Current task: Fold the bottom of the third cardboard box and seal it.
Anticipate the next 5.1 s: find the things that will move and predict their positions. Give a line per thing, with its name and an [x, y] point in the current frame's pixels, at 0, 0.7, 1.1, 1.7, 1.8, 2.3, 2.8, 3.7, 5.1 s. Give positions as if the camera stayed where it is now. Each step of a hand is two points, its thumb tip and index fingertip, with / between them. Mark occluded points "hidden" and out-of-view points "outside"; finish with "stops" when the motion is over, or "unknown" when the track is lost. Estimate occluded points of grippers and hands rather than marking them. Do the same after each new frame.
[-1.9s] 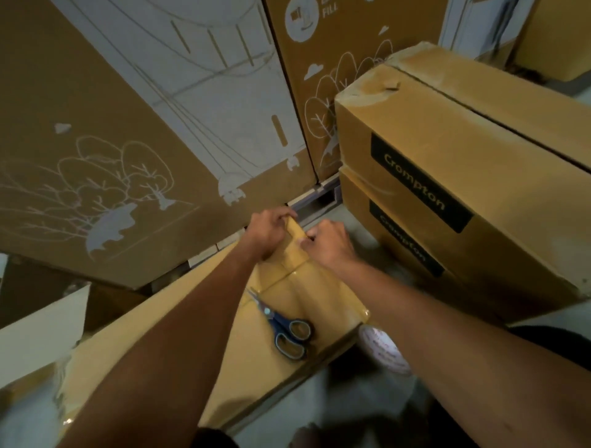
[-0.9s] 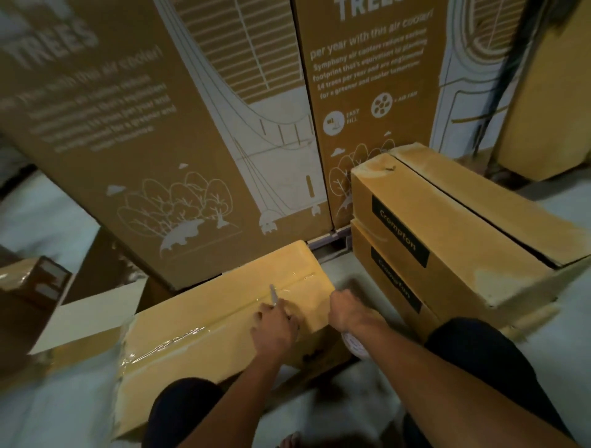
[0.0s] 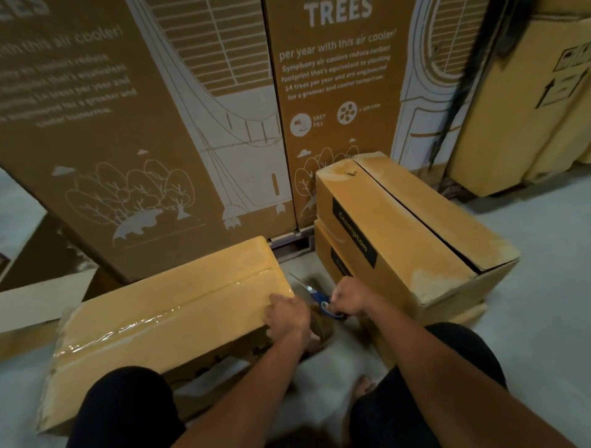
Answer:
blue-handled scissors: [319, 297] [277, 287] [278, 283] [344, 310] [341, 306] [331, 299] [334, 297] [333, 296] [326, 295]
roll of brown packing tape: [317, 331] [314, 336] [314, 356] [313, 344] [311, 346] [313, 344] stops
left hand: [294, 292]/[289, 299] [309, 309]/[302, 318] [309, 319]/[315, 336] [305, 324]/[310, 321] [303, 323]/[303, 317] [305, 325]/[307, 325] [310, 324]/[312, 322] [308, 329]/[311, 330] [307, 330]/[313, 332]
right hand: [329, 310]/[334, 314] [284, 296]/[289, 299] [287, 293]/[290, 291] [346, 320]/[355, 316] [347, 317]/[355, 315] [339, 306]/[344, 307] [343, 300]/[346, 305] [343, 306]/[347, 307] [328, 304]/[336, 306]

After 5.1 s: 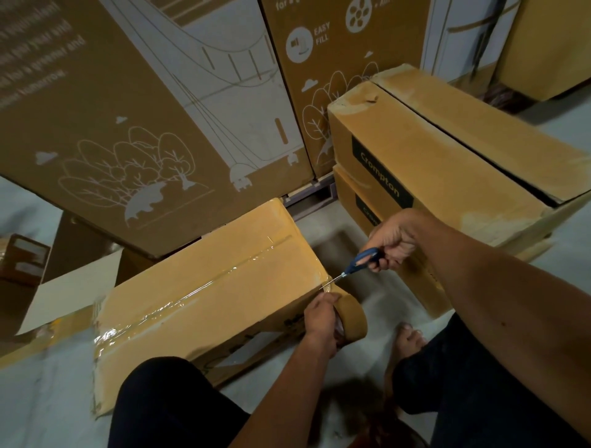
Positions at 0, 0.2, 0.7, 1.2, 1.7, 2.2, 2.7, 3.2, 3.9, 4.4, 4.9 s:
long tan cardboard box: [214, 304] [214, 304] [214, 304] [214, 304] [214, 304] [214, 304] [232, 297] [235, 292] [250, 289] [245, 286] [245, 286]
blue-handled scissors: [356, 267] [357, 267] [333, 233] [279, 256] [287, 199] stops
roll of brown packing tape: [348, 319] [349, 319] [299, 322] [185, 301] [202, 307] [195, 309] [195, 309] [195, 309] [215, 258] [143, 334] outside
left hand: [338, 295]/[344, 297] [339, 296]/[343, 296] [312, 283]/[322, 280] [208, 279]/[218, 271] [224, 285]/[227, 275] [194, 320]/[196, 314] [147, 363]/[93, 370] [163, 380]/[139, 397] [206, 376]/[202, 395] [146, 335]/[144, 333] [120, 368]/[116, 370]
right hand: [359, 267]/[368, 268] [365, 265]/[371, 269] [333, 236]/[339, 245] [275, 257]/[293, 248] [300, 295]/[310, 278] [262, 337]/[268, 329] [225, 351]/[241, 357] [232, 322]/[248, 330] [282, 254]/[288, 228] [228, 279]/[235, 282] [128, 389]/[144, 383]

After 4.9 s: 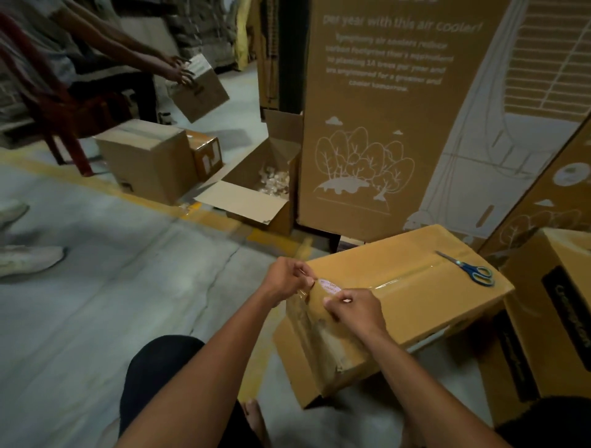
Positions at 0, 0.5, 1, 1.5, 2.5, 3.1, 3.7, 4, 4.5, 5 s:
roll of brown packing tape: [326, 301] [324, 294] [327, 319] [346, 340] [319, 324] [320, 328] [317, 331] [323, 340] [344, 391] [344, 391]
left hand: [311, 281]/[314, 280] [317, 268]/[324, 269] [301, 253]/[308, 255] [290, 255]/[297, 257] [286, 263]/[293, 266] [304, 282]/[298, 267] [310, 274]/[288, 260] [304, 266]/[294, 271] [314, 275]/[287, 262] [329, 299]/[303, 281]
right hand: [323, 299]/[328, 304] [328, 289]/[341, 303] [330, 358]/[331, 342] [330, 338]/[354, 354] [301, 312]/[321, 322] [304, 313]/[326, 312] [298, 313]/[312, 324] [309, 322]/[322, 342] [332, 372]/[343, 381] [334, 382]/[346, 378]

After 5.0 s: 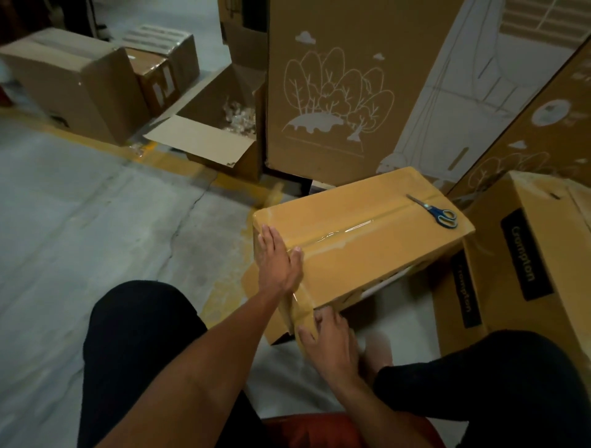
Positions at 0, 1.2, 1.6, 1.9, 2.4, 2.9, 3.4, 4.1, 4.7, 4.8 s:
blue-handled scissors: [435, 212] [435, 212] [435, 212] [435, 212] [441, 213] [388, 236] [337, 294] [283, 292] [298, 278] [333, 290]
roll of brown packing tape: [309, 333] [309, 330] [309, 330] [309, 330] [309, 330] [309, 330] [309, 330] [312, 339] [320, 360] [321, 355]
left hand: [296, 246]/[269, 229] [284, 236]/[260, 219] [320, 250]/[313, 217] [381, 243]/[384, 210] [440, 219]/[440, 210] [409, 246]/[399, 238] [349, 296]/[340, 271] [328, 320]/[298, 321] [320, 325]/[311, 330] [318, 330]/[310, 329]
right hand: [299, 326]/[312, 321] [294, 293]/[290, 290] [325, 276]/[325, 260] [396, 240]/[413, 225] [454, 226]/[462, 219] [417, 234]/[416, 223] [355, 295]/[348, 289] [292, 302]/[302, 299] [307, 285]/[317, 288] [346, 298]/[353, 292]

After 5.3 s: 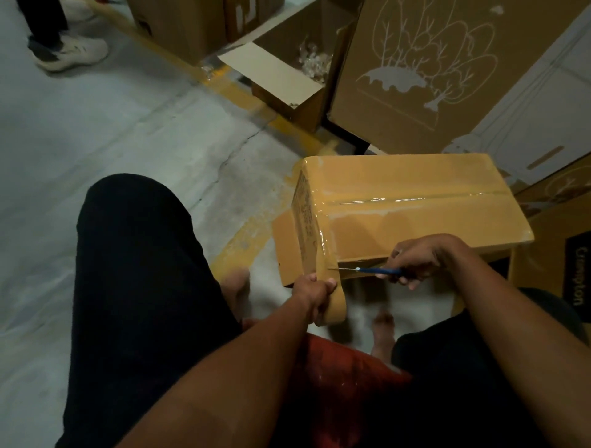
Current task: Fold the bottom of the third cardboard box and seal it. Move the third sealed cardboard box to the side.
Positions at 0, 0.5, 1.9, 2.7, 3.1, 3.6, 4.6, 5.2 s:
blue-handled scissors: [371, 271] [352, 266] [403, 214] [403, 214] [395, 210] [390, 194] [224, 232] [214, 226]
roll of brown packing tape: [332, 303] [332, 305] [369, 212] [373, 207] [377, 206] [344, 197] [208, 228] [210, 229]
left hand: [335, 281]/[331, 280] [336, 281]/[332, 280] [333, 220]/[317, 201] [335, 253]/[328, 250] [355, 197]/[352, 208] [319, 189]/[323, 193] [201, 243]/[201, 237] [215, 233]/[200, 241]
right hand: [381, 277]/[384, 286] [362, 269]/[368, 279] [347, 225]/[371, 182] [346, 216]/[340, 218] [391, 223]/[402, 211] [378, 202]/[389, 206] [218, 240]/[231, 232] [224, 237]/[225, 232]

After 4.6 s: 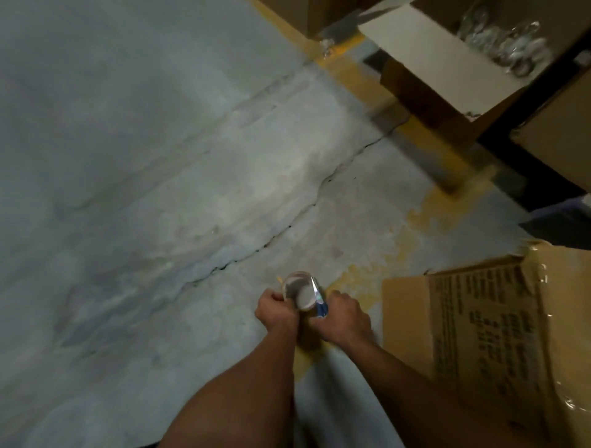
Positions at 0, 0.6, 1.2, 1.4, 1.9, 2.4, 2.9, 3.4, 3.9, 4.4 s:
long tan cardboard box: [517, 351] [517, 351] outside outside outside outside outside outside outside outside
blue-handled scissors: [320, 303] [305, 283] [306, 291] stops
roll of brown packing tape: [299, 292] [300, 289] [307, 308] stops
left hand: [284, 306]/[286, 301] [305, 293]/[282, 297] [494, 346]/[484, 341] outside [474, 406]/[476, 421] [479, 369]/[466, 380] [494, 344]/[490, 355] [514, 328]/[516, 340] outside outside
right hand: [311, 317]/[329, 301] [319, 310]/[320, 296] [506, 442]/[518, 362] outside/[554, 447] outside/[539, 413] outside outside outside outside unknown

